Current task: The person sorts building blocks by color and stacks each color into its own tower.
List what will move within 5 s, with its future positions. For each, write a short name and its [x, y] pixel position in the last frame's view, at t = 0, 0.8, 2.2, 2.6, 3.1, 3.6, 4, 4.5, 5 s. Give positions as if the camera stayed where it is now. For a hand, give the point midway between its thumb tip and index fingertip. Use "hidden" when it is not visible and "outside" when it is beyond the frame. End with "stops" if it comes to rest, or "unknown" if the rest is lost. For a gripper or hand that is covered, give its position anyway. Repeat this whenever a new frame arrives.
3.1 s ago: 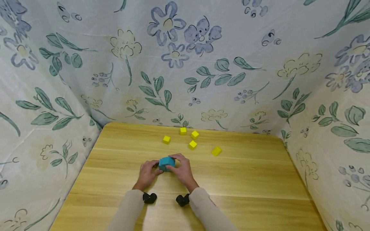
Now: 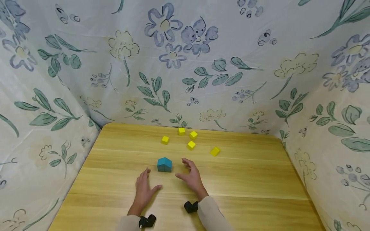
yellow cube: [191, 145] [191, 145] [192, 146] [193, 151] [197, 163] [188, 177] [184, 180] stops
left hand: [157, 177] [193, 171] [194, 147] [195, 151] [198, 163] [189, 178] [186, 181] stops
right hand: [182, 166] [202, 159] [195, 147] [196, 152] [199, 164] [191, 179] [188, 182] stops

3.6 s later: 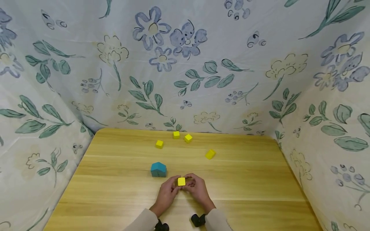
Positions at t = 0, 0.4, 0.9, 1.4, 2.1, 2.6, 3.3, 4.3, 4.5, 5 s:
yellow cube: [188, 138] [188, 138] [188, 138] [188, 138] [188, 138] [188, 138] [188, 138] [188, 138] [187, 140] [189, 149]
right hand: [186, 183] [182, 186] [182, 186] [183, 186] [188, 182] [193, 158] [192, 140] [191, 139] [190, 141] [192, 149]

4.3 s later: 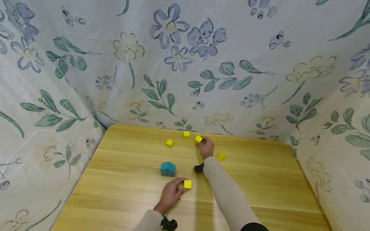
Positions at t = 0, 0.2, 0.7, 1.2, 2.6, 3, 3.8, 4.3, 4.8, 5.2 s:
yellow cube: [198, 139] [197, 141] [199, 150] [199, 169] [197, 180] stops
right hand: [201, 140] [201, 142] [202, 151] [202, 169] [200, 182] [199, 184] [198, 184] [198, 184] [206, 179] [205, 156]

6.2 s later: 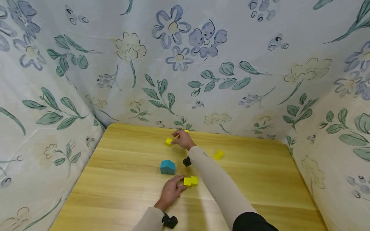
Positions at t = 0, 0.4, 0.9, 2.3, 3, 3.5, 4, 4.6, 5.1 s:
yellow cube: [169, 142] [169, 141] [169, 142] [184, 142] [192, 163] [191, 175] [189, 179] stops
right hand: [174, 139] [172, 143] [172, 143] [186, 143] [194, 164] [193, 176] [193, 180] stops

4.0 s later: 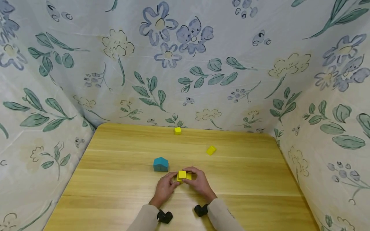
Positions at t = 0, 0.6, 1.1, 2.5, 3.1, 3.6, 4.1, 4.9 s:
right hand: [185, 176] [184, 177] [183, 177] [193, 147] [182, 131] [181, 132] [181, 133] [185, 136]

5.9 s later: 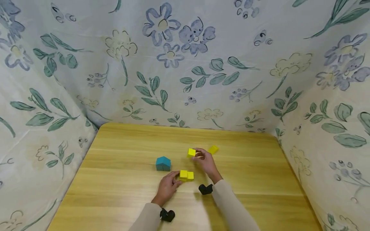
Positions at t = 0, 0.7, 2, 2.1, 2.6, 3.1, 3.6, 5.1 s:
yellow cube: [191, 153] [194, 168] [191, 173] stops
right hand: [195, 154] [197, 169] [195, 175] [195, 175] [207, 173] [222, 161] [220, 150] [215, 153]

